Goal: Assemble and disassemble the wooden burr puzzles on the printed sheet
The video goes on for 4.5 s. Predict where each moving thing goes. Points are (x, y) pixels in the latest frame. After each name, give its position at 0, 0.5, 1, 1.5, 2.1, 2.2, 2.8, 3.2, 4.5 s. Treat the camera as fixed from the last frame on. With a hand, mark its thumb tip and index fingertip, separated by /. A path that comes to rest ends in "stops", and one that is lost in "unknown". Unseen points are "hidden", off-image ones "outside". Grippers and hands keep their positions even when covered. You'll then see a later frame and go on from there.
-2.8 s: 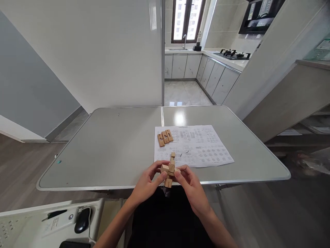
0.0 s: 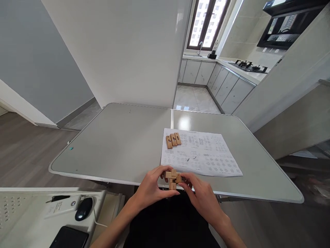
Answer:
light wooden burr puzzle: (172, 178) (172, 180) (173, 183) (173, 187) (190, 166) (204, 153) (220, 141) hidden (220, 140)
light notched wooden stick: (178, 178) (177, 181) (177, 182) (177, 187) hidden hidden hidden hidden hidden
flat brown notched wooden piece: (169, 142) (169, 142) (169, 142) (169, 142) (169, 142) (169, 142) (169, 142) (169, 142) (169, 153)
flat brown notched wooden piece: (174, 140) (174, 140) (174, 140) (174, 140) (174, 140) (174, 140) (174, 140) (174, 140) (174, 147)
flat brown slotted wooden piece: (178, 138) (178, 138) (178, 138) (178, 138) (178, 138) (178, 138) (178, 138) (178, 138) (178, 147)
left hand: (179, 194)/(173, 170) (183, 198)/(174, 175) (182, 199)/(178, 174) (181, 205)/(179, 177) (164, 175)/(162, 156) (153, 162)/(151, 150) (148, 155)/(145, 146) stops
right hand: (182, 182)/(178, 178) (180, 184)/(177, 181) (183, 182)/(179, 179) (181, 185)/(177, 196) (194, 168)/(191, 174) (205, 156)/(205, 158) (218, 140)/(220, 141) unknown

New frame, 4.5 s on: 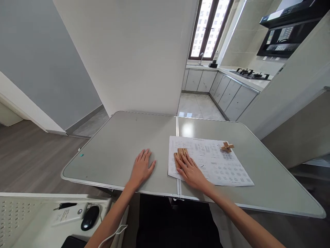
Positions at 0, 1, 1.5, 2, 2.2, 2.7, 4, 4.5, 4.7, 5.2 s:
flat brown notched wooden piece: (176, 159) (177, 167) (175, 167) (176, 167) (176, 168) (172, 168) (177, 164) stops
flat brown notched wooden piece: (181, 153) (182, 163) stops
flat brown slotted wooden piece: (186, 153) (188, 164) (189, 166) (189, 166) (189, 166) (189, 166) (188, 164) (184, 164) stops
left hand: (155, 161)/(152, 153) (180, 179)/(178, 160) (178, 177)/(175, 158) (178, 177)/(175, 158) (178, 177)/(175, 158) (175, 175)/(177, 160) (174, 166)/(172, 173) stops
right hand: (178, 169)/(176, 156) (188, 169)/(186, 166) (190, 169)/(189, 167) (190, 170)/(192, 167) (190, 171)/(192, 170) (193, 170)/(192, 171) (190, 169)/(188, 171) (184, 169)/(184, 172) stops

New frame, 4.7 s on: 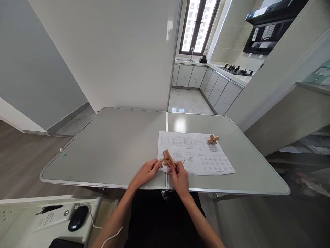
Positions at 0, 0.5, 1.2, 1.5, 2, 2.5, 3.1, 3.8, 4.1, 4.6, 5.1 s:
flat brown notched wooden piece: (163, 161) (163, 161) (167, 160) (166, 161) (165, 162) (161, 156) (161, 155) (156, 152) stops
flat brown notched wooden piece: (167, 159) (167, 159) (167, 159) (167, 159) (167, 159) (167, 159) (168, 159) (172, 160) (176, 162) (181, 160) (175, 162)
flat brown slotted wooden piece: (171, 159) (169, 159) (167, 160) (163, 163) (163, 162) (160, 158) (159, 157) (154, 153) (154, 153) (156, 155) (156, 155)
left hand: (161, 162)/(160, 170) (161, 162)/(160, 169) (163, 164)/(159, 171) (162, 163)/(160, 170) (161, 162)/(158, 169) (158, 158)/(158, 166) (157, 158)/(157, 165) (155, 156)/(155, 162) (154, 155)/(155, 162) (156, 158)/(156, 164) (156, 158)/(157, 160)
right hand: (172, 164)/(172, 167) (171, 165)/(170, 168) (169, 166)/(169, 169) (166, 168)/(166, 171) (163, 170)/(163, 170) (168, 167)/(169, 165) (171, 164)/(171, 160) (179, 160)/(176, 164) (183, 161)/(179, 161) (182, 160)/(184, 158) (176, 162)/(173, 161)

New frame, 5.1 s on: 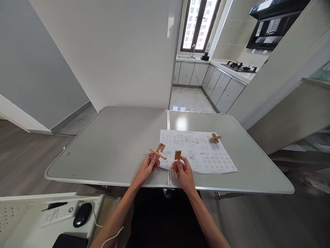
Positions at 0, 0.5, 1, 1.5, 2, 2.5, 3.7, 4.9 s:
flat brown notched wooden piece: (159, 152) (160, 153) (163, 155) (163, 156) (166, 159) (166, 159) (166, 160) (219, 146)
flat brown notched wooden piece: (177, 161) (168, 161) (165, 163) (163, 165) (164, 166) (164, 166) (164, 162) (219, 147)
flat brown slotted wooden piece: (158, 154) (158, 155) (160, 157) (160, 158) (163, 160) (163, 161) (165, 162) (218, 146)
left hand: (157, 156)/(158, 159) (155, 156)/(155, 163) (158, 157)/(160, 163) (159, 157)/(161, 164) (160, 161)/(163, 166) (161, 162)/(164, 166) (161, 162)/(162, 171) (161, 162)/(161, 168)
right hand: (178, 160)/(175, 160) (172, 165)/(168, 162) (170, 166)/(167, 164) (169, 167)/(166, 164) (170, 165)/(168, 167) (169, 166)/(168, 167) (172, 163)/(170, 164) (214, 156)/(217, 157)

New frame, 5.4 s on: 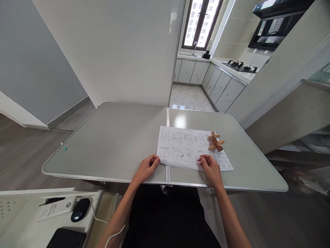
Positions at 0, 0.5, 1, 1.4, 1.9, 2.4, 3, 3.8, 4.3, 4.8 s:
light wooden burr puzzle: (213, 137) (213, 137) (213, 137) (213, 137) (213, 137) (213, 137) (213, 137) (213, 137) (213, 137) (200, 139)
right hand: (201, 157)/(200, 157) (201, 156)/(200, 157) (201, 157)/(200, 157) (201, 156)/(200, 157) (201, 156)/(200, 157) (201, 156)/(200, 157) (201, 156)/(200, 157) (212, 137)/(208, 138) (218, 133)/(212, 136) unknown

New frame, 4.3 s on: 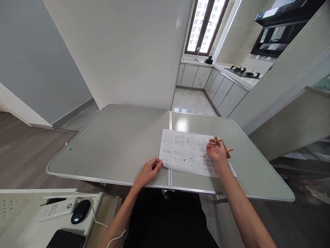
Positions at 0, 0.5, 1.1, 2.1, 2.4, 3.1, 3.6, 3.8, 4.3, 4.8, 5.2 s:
light wooden burr puzzle: (217, 141) (204, 144) (184, 147) (166, 164) (165, 165) (162, 162) stops
left hand: (163, 162)/(162, 168) (163, 162)/(162, 168) (163, 162)/(162, 167) (168, 171)/(168, 160) (168, 171)/(166, 160) (164, 164)/(163, 162) (165, 166)/(163, 166) (166, 166)/(164, 160) (161, 160)/(164, 164) (162, 160)/(164, 161) (162, 160)/(162, 161)

